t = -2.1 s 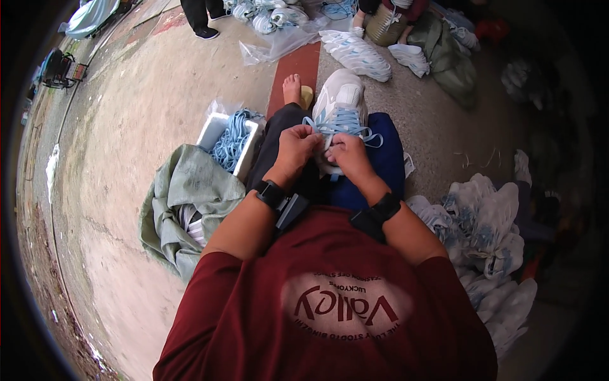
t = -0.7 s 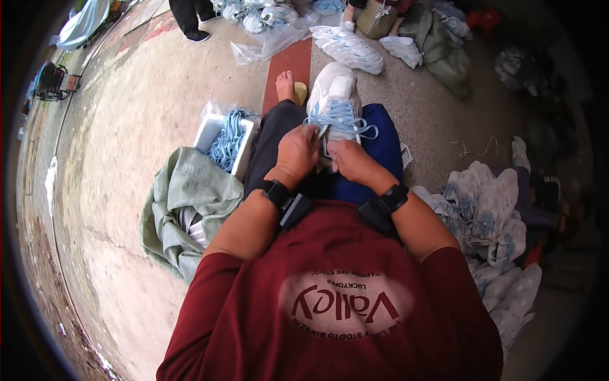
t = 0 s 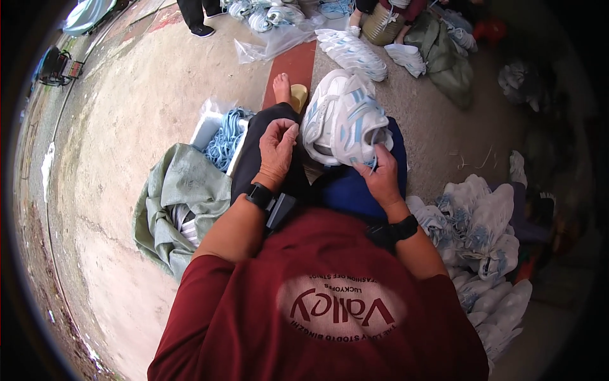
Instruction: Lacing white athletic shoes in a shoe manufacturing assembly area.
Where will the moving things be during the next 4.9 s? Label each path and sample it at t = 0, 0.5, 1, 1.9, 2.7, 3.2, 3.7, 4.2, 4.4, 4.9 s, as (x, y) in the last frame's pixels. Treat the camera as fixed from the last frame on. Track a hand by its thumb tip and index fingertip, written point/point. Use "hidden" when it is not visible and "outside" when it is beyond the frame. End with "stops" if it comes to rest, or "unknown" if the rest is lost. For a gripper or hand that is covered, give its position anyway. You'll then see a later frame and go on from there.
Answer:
white shoe upper with blue laces: (360, 124) (391, 123) (380, 104) hidden hidden hidden hidden hidden hidden hidden
white shoe upper with light blue trim: (322, 116) (335, 116) (257, 122) (335, 110) (335, 117) (336, 116) (337, 114) (340, 115) stops
left hand: (301, 131)/(297, 126) (333, 164)/(334, 159) (159, 138)/(174, 119) (341, 157)/(344, 148) (342, 124)/(339, 109) (343, 124)/(340, 108) (345, 127)/(339, 108) (348, 134)/(342, 111) (335, 122)/(333, 104) (235, 139)/(232, 128)
right hand: (360, 160)/(363, 151) (389, 144)/(395, 130) (367, 131)/(377, 120) (351, 109)/(362, 100) (344, 131)/(358, 112) (345, 132)/(356, 112) (351, 133)/(358, 111) (355, 137)/(362, 112) (356, 144)/(364, 118) (386, 146)/(392, 133)

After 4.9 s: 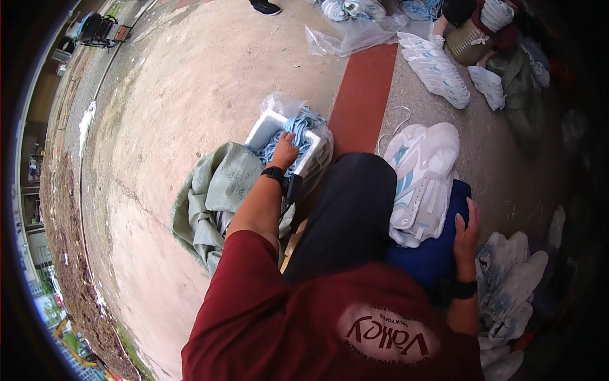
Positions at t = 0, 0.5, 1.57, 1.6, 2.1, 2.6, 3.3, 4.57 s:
white shoe upper with light blue trim: (425, 184) (425, 184) (425, 184) (425, 184) (425, 184) (415, 178) (415, 178) (414, 171)
light blue shoelace: hidden (284, 136) (361, 220) (357, 216) (424, 220) (419, 170) (423, 172) (378, 154)
left hand: (296, 148)/(294, 134) (286, 137)/(283, 133) (279, 188)/(280, 187) (270, 183)/(270, 182) (427, 225)/(423, 221) (410, 172)/(406, 167) (419, 173)/(416, 168) (301, 133)/(303, 124)
right hand: (459, 214)/(468, 198) (456, 216)/(464, 203) (415, 252)/(412, 253) (416, 249)/(413, 249) (423, 221)/(423, 224) (425, 172)/(433, 174) (429, 178)/(433, 176) (433, 175)/(432, 173)

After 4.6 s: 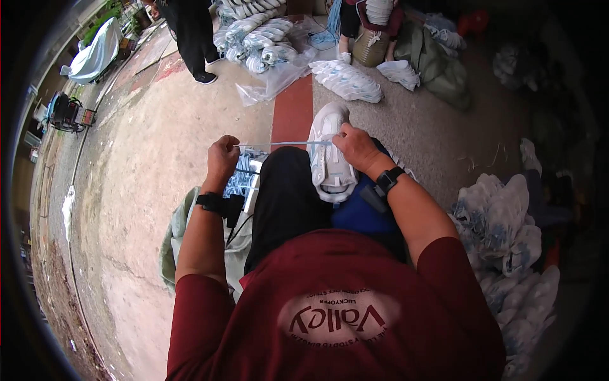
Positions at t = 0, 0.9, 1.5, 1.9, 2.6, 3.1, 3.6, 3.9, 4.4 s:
light blue shoelace: (290, 144) (331, 145) (324, 141) (316, 149) (318, 147) (315, 150) (316, 142) (316, 142) (307, 156)
left hand: (235, 149)/(235, 144) (138, 163)/(141, 164) (116, 232)/(118, 232) (258, 188)/(255, 198) (328, 159)/(338, 148) (330, 163)/(334, 156) (333, 154)/(333, 150) (338, 148)/(335, 146) (333, 167)/(333, 171)
right hand: (339, 142)/(338, 141) (558, 167)/(560, 168) (522, 187)/(523, 189) (356, 173)/(360, 172) (343, 138)/(347, 140) (340, 141)/(343, 138) (347, 145)/(344, 141) (348, 145)/(344, 144) (342, 160)/(343, 160)

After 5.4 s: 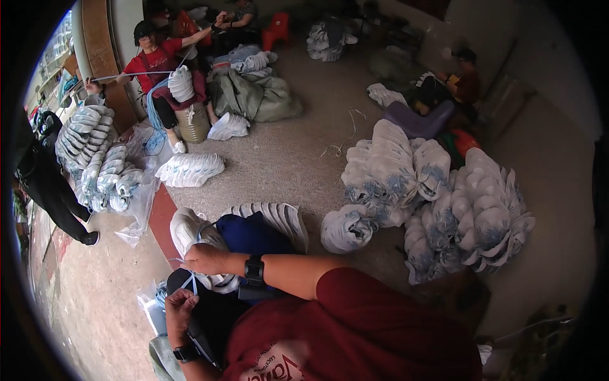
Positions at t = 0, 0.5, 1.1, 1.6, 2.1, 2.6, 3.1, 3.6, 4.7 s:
white shoe upper with light blue trim: (202, 250) (202, 250) (198, 255) (201, 253) (200, 248) (206, 245) (205, 245) (198, 255) (182, 274)
light blue shoelace: (192, 276) (191, 257) (191, 252) (190, 247) (193, 244) (197, 236) (194, 245) (217, 283) (181, 267)
left hand: (190, 293)/(189, 299) (181, 271)/(182, 273) (186, 250)/(182, 252) (189, 247)/(186, 247) (193, 245)/(190, 244) (202, 246)/(199, 246) (195, 253)/(196, 248) (203, 264)/(204, 256) (199, 295)/(187, 288)
right hand: (183, 265)/(195, 265) (199, 258)/(201, 257) (197, 252)/(199, 249) (194, 244)/(200, 243) (193, 243)/(199, 243) (201, 240)/(205, 240) (200, 250)/(205, 248) (234, 298)/(244, 297) (200, 250)/(210, 268)

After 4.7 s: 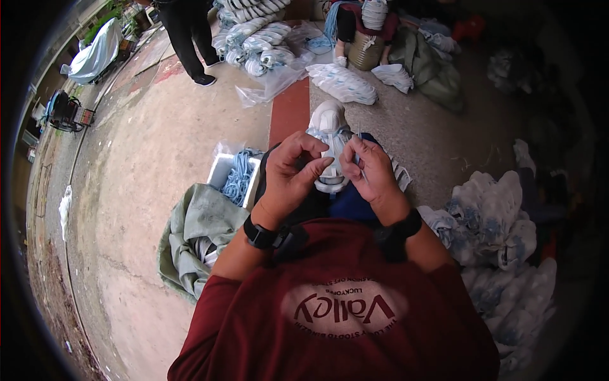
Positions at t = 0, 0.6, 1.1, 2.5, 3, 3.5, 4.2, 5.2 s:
light blue shoelace: (333, 136) (338, 149) (331, 155) (340, 148) (384, 95) (287, 156) (328, 169) (325, 168)
left hand: (333, 168)/(330, 154) (343, 168)/(342, 163) (330, 161)/(333, 157) (337, 166)/(337, 159) (338, 162)/(340, 148) (352, 178)/(348, 174) stops
right hand: (357, 138)/(350, 158) (352, 142)/(339, 152) (332, 169)/(325, 184) (346, 146)/(342, 154) (571, 115)/(567, 116) (324, 70)/(316, 64) (346, 139)/(345, 139) (332, 132)/(333, 131)

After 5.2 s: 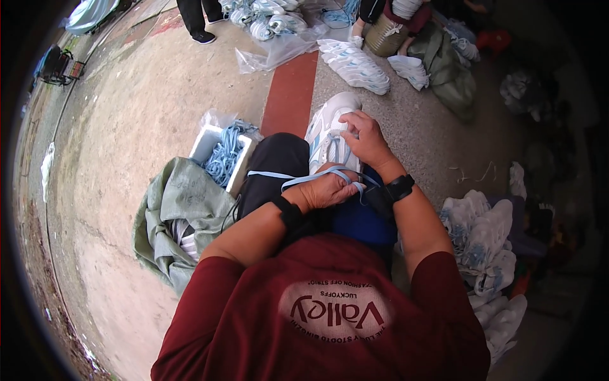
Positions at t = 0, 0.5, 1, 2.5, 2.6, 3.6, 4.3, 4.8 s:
light blue shoelace: (328, 171) (332, 168) (319, 163) (332, 139) (328, 138) (333, 135) (338, 132) (329, 131)
left hand: (358, 187)/(356, 187) (360, 185)/(354, 191) (363, 211)/(351, 218) (182, 210)/(184, 216) (194, 206)/(192, 215) (313, 148)/(311, 147) (112, 230)/(112, 230) (135, 212)/(138, 218)
right hand: (344, 132)/(345, 130) (338, 133)/(341, 135) (331, 128)/(342, 124) (426, 204)/(429, 204) (426, 206)/(429, 205) (375, 158)/(377, 160) (511, 257)/(509, 260) (461, 233)/(463, 235)

